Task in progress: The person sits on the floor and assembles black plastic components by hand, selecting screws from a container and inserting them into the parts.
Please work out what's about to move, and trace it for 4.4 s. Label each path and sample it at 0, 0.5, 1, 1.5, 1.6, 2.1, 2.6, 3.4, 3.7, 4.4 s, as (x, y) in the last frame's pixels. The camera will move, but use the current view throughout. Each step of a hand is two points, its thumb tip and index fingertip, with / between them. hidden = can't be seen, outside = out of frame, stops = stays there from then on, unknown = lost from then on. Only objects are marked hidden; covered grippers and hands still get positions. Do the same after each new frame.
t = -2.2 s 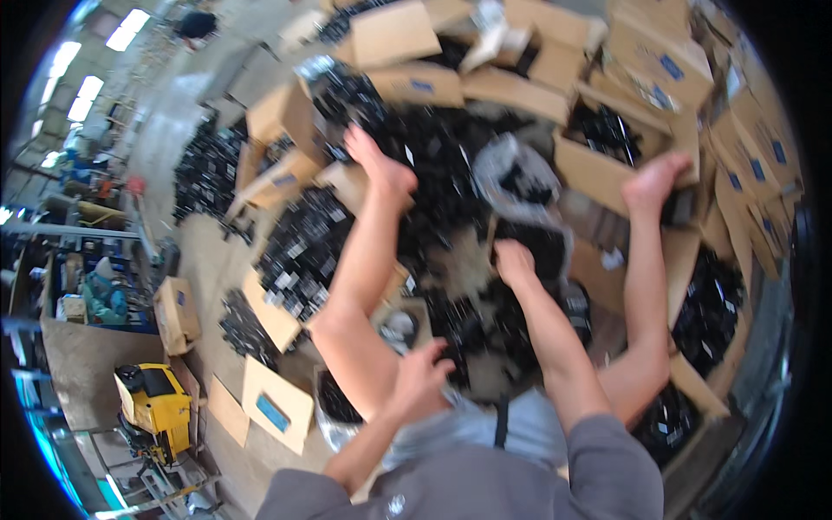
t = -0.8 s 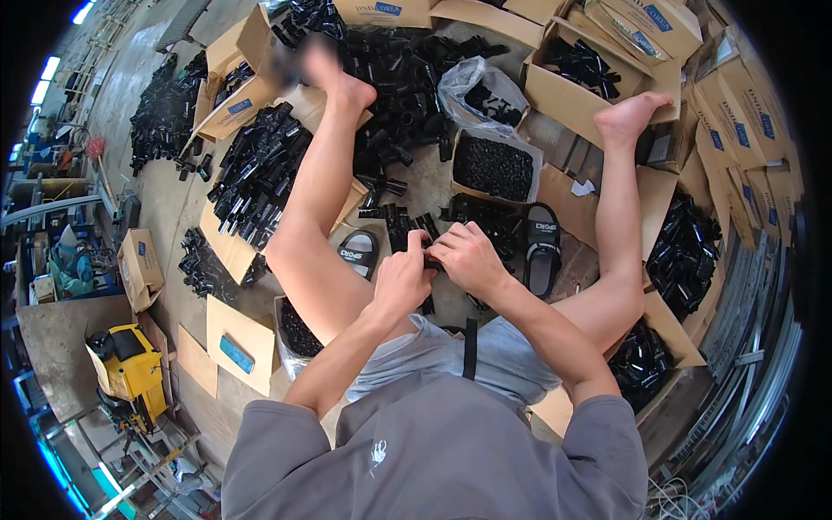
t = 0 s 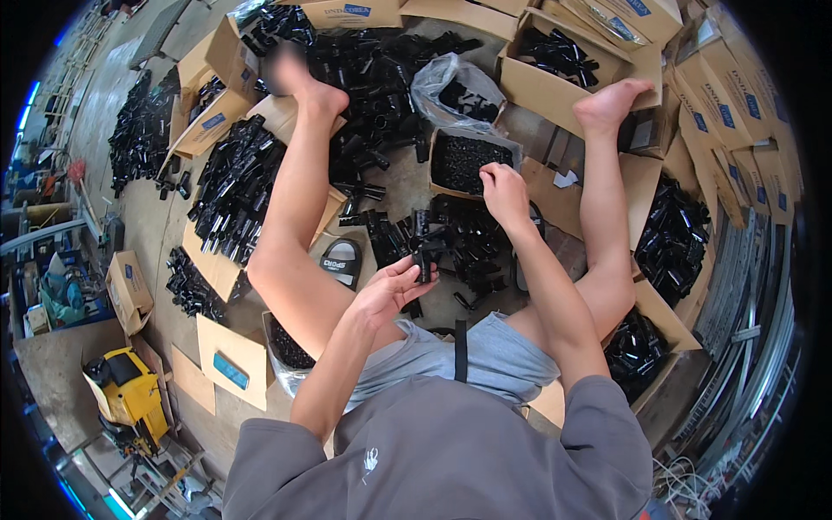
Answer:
black plastic pipe joint: (424, 250) (406, 250) (412, 244) (409, 227) (406, 223) (419, 221) (429, 225) stops
left hand: (419, 268)/(430, 259) (398, 264)/(409, 254) (405, 260)/(416, 250) (408, 248)/(417, 237) (407, 246)/(413, 232) (423, 250)/(424, 230) (432, 255)/(429, 233) stops
right hand: (484, 172)/(484, 172) (462, 186)/(461, 180) (456, 181)/(462, 178) (451, 200)/(451, 195) (441, 233)/(441, 226) (436, 239)/(444, 232) (437, 242)/(451, 221) (438, 242)/(439, 235) (440, 240)/(442, 233) (443, 241)/(446, 232)

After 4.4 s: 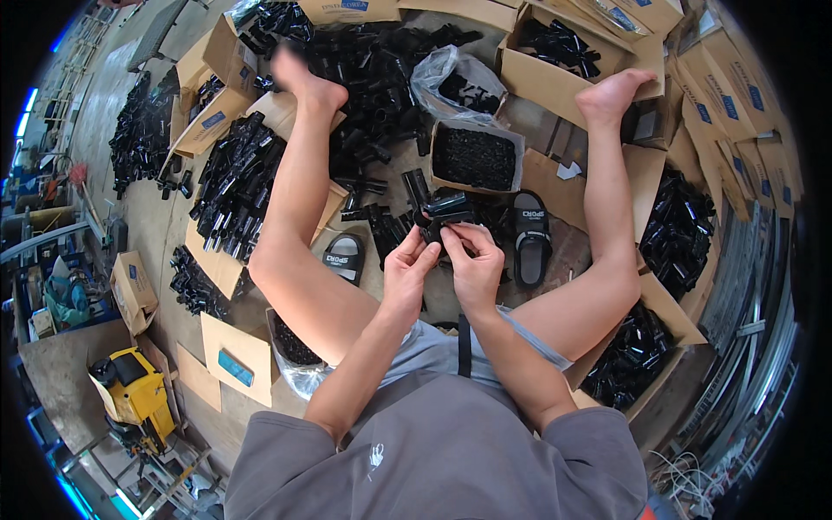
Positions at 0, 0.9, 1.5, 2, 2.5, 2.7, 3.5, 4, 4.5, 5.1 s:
black plastic pipe joint: (430, 214) (429, 213) (439, 218) (444, 229) hidden hidden hidden hidden hidden hidden
black plastic pipe joint: hidden hidden hidden hidden hidden hidden hidden (410, 221) (429, 225) (429, 236)
left hand: (438, 245)/(434, 221) (430, 245)/(428, 224) (440, 252)/(438, 231) (435, 259)/(431, 235) (422, 250)/(414, 236) (410, 233)/(410, 224) (426, 216)/(426, 204) (427, 243)/(421, 238) (440, 231)/(442, 231) (446, 260)/(447, 244)
right hand: (446, 234)/(449, 225) (443, 234)/(444, 226) (449, 236)/(455, 233) (456, 232)/(462, 219) (587, 89)/(579, 91) (539, 133)/(533, 133) (456, 229)/(464, 225) (460, 206)/(462, 210) (452, 245)/(452, 225) (468, 233)/(465, 226)

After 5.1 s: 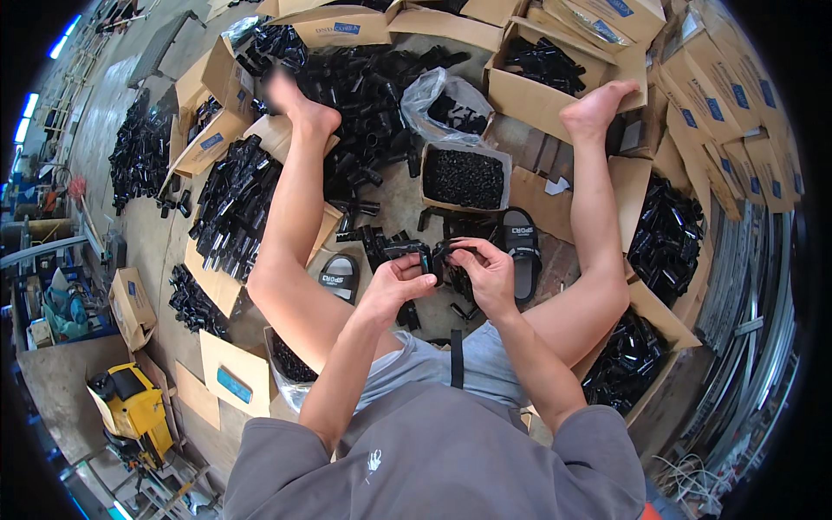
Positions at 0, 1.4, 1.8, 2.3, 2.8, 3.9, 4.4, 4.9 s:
black plastic pipe joint: (419, 255) (399, 247) (399, 245) (408, 242) (419, 242) (422, 247) (419, 254) (413, 246)
left hand: (435, 278)/(436, 263) (408, 268)/(410, 259) (407, 265)/(410, 259) (418, 258)/(420, 252) (424, 265)/(424, 252) (429, 272)/(428, 258) (421, 264)/(413, 251) (407, 249)/(418, 246)
right hand: (455, 251)/(452, 244) (442, 188)/(443, 184) (473, 209)/(477, 207) (450, 257)/(445, 248) (441, 242)/(444, 239) (437, 252)/(437, 248) (431, 253)/(429, 248) (427, 242)/(423, 242)

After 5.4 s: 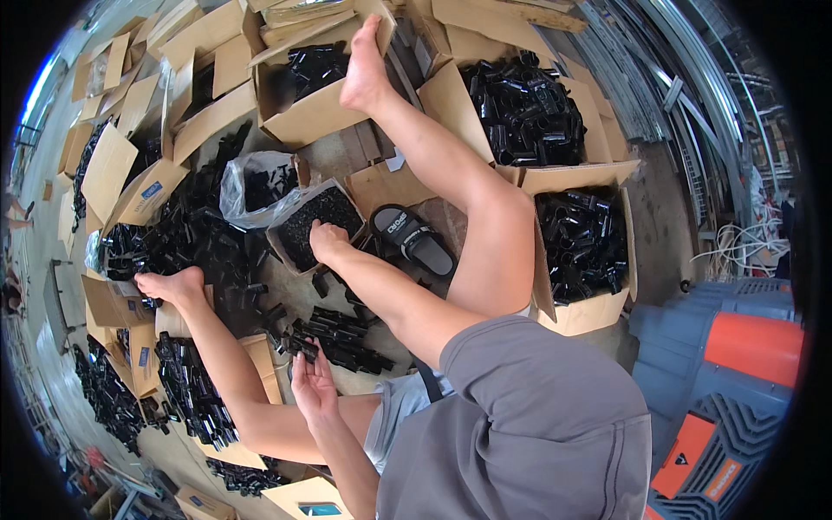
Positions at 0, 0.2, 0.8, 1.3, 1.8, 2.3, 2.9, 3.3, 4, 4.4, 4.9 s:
black plastic pipe joint: (302, 347) (302, 347) (302, 337) (303, 323) (303, 318) (307, 308) (311, 309) (309, 308) (309, 313) (319, 310) (287, 330)
left hand: (298, 354)/(301, 342) (304, 355)/(305, 343) (308, 346)/(305, 335) (311, 337)/(305, 326) (320, 329)/(305, 319) (324, 321)/(307, 312) (326, 321)/(311, 314) (325, 319)/(309, 312) (325, 324)/(309, 316) (324, 326)/(315, 312) (295, 325)/(287, 313)
right hand: (321, 238)/(322, 228) (324, 232)/(325, 236) (328, 239)/(328, 238) (321, 268)/(319, 261) (314, 316)/(311, 310) (322, 307)/(318, 302) (324, 305)/(325, 306) (320, 308)/(323, 307) (321, 313)/(323, 308) (326, 300)/(324, 292) (329, 280)/(330, 278)

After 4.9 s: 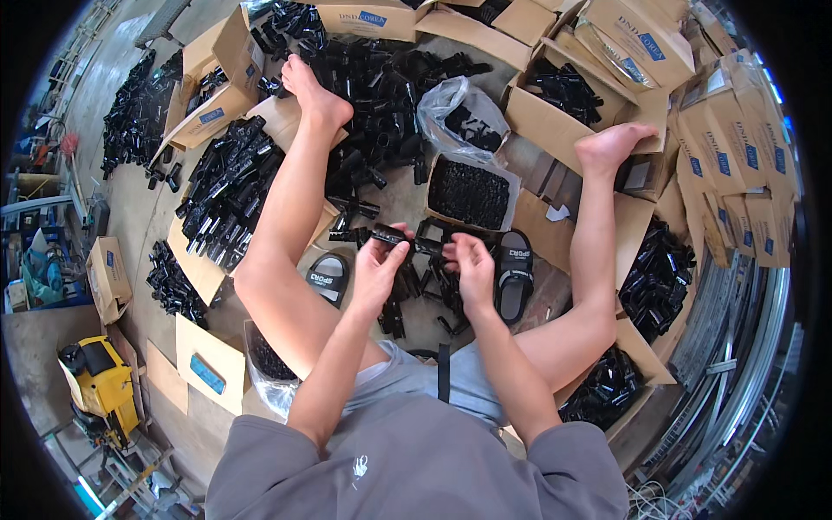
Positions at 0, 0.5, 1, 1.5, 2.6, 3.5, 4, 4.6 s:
black plastic pipe joint: (390, 239) (346, 251) (365, 258) (413, 257) (391, 254) (411, 267) (420, 272) (420, 271)
left hand: (404, 244)/(403, 227) (364, 258)/(356, 238) (383, 270)/(378, 244) (423, 272)/(418, 266) (398, 265)/(399, 253) (414, 280)/(417, 261) (426, 290)/(430, 273) (429, 289)/(425, 268)
right hand: (457, 242)/(454, 240) (412, 268)/(421, 266) (423, 268)/(426, 264) (436, 276)/(437, 259) (468, 208)/(462, 203) (436, 272)/(439, 266) (437, 286)/(438, 277) (435, 285)/(434, 275)

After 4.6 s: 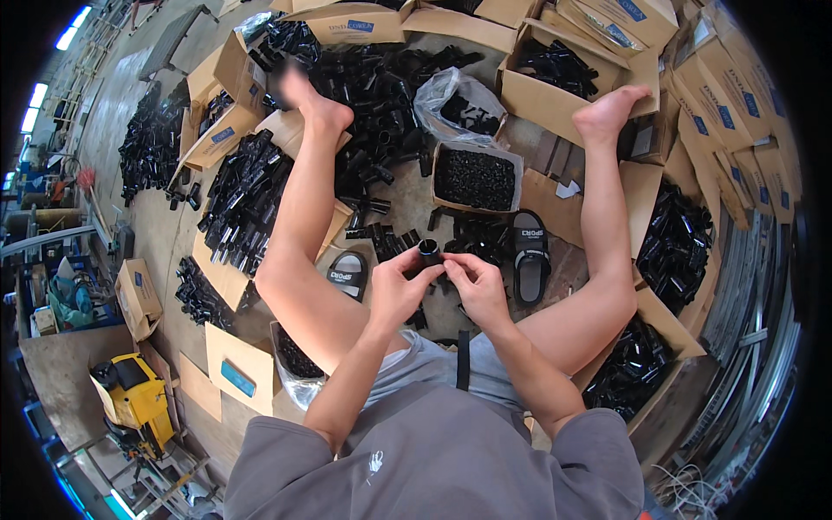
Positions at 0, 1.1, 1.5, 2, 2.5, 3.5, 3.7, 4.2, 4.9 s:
black plastic pipe joint: (428, 255) (433, 279) (422, 292) (423, 272) (445, 261) stops
left hand: (438, 270)/(433, 252) (424, 263)/(445, 269) (411, 282)/(430, 286) (412, 265)/(425, 254) (443, 271)/(433, 246) (455, 276)/(441, 248) stops
right hand: (444, 266)/(443, 258) (480, 194)/(485, 190) (483, 203)/(490, 197) (486, 192)/(493, 190) (456, 260)/(455, 254) (463, 265)/(465, 262) stops

